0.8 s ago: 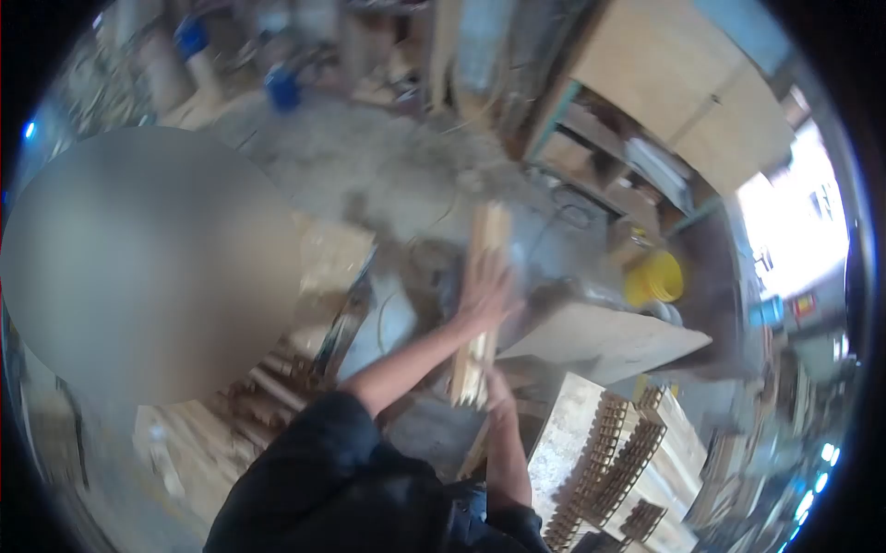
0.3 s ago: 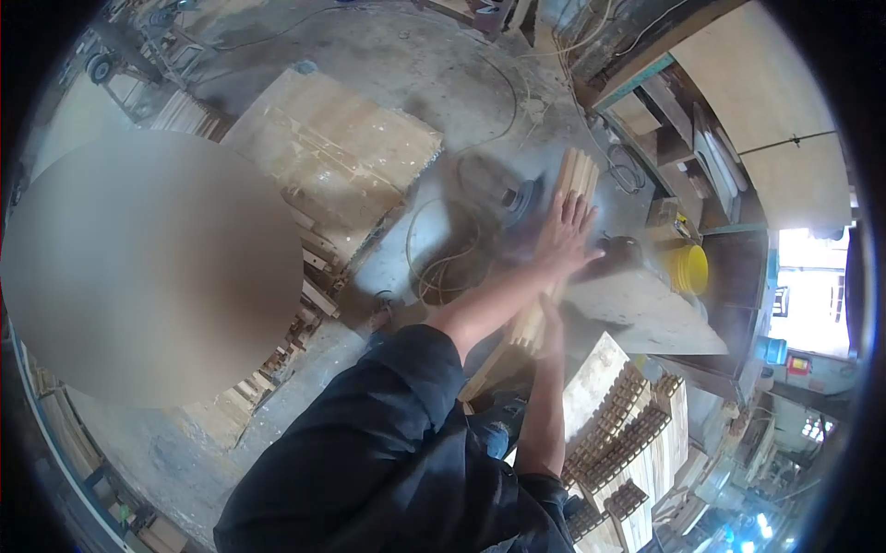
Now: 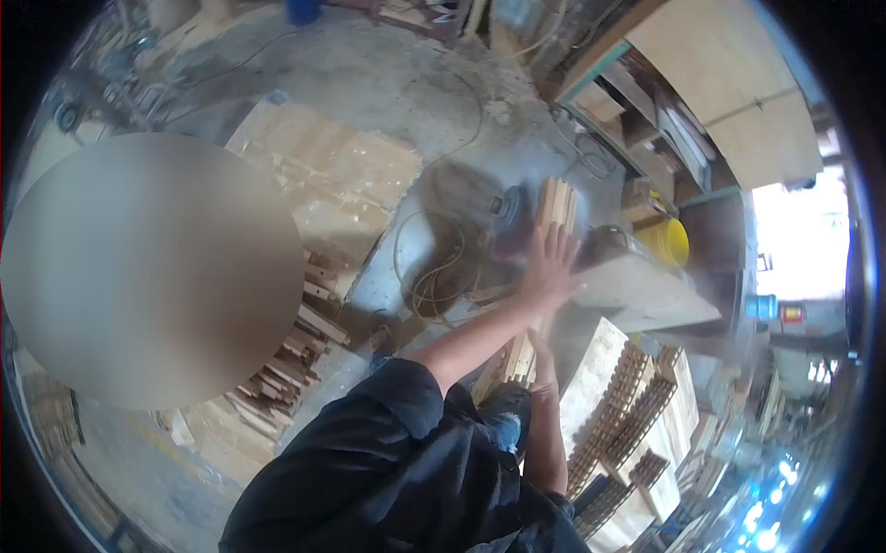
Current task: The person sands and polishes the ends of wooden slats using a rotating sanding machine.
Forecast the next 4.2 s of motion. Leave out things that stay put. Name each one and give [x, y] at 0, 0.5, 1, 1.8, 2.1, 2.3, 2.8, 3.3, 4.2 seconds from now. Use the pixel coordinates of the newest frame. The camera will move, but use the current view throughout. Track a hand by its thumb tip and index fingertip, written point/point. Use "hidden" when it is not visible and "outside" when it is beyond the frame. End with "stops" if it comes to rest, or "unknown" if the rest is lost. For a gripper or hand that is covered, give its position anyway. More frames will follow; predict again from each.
bundle of wooden slats: [540, 281] [540, 306] [541, 338] [578, 439] [570, 449] [568, 453] [566, 454] [568, 459] [691, 468]
left hand: [586, 282]/[578, 237] [576, 305]/[577, 258] [565, 322]/[540, 270] [633, 362]/[623, 373] [622, 380]/[612, 375] [621, 383]/[612, 379] [619, 384]/[612, 380] [559, 441]/[581, 451] [677, 462]/[691, 446]
right hand: [535, 331]/[511, 331] [523, 352]/[498, 355] [520, 397]/[518, 397] [527, 482]/[555, 490] [536, 496]/[548, 508] [530, 507]/[535, 516] [531, 505]/[535, 515] [522, 510]/[524, 526] [512, 506]/[517, 521]

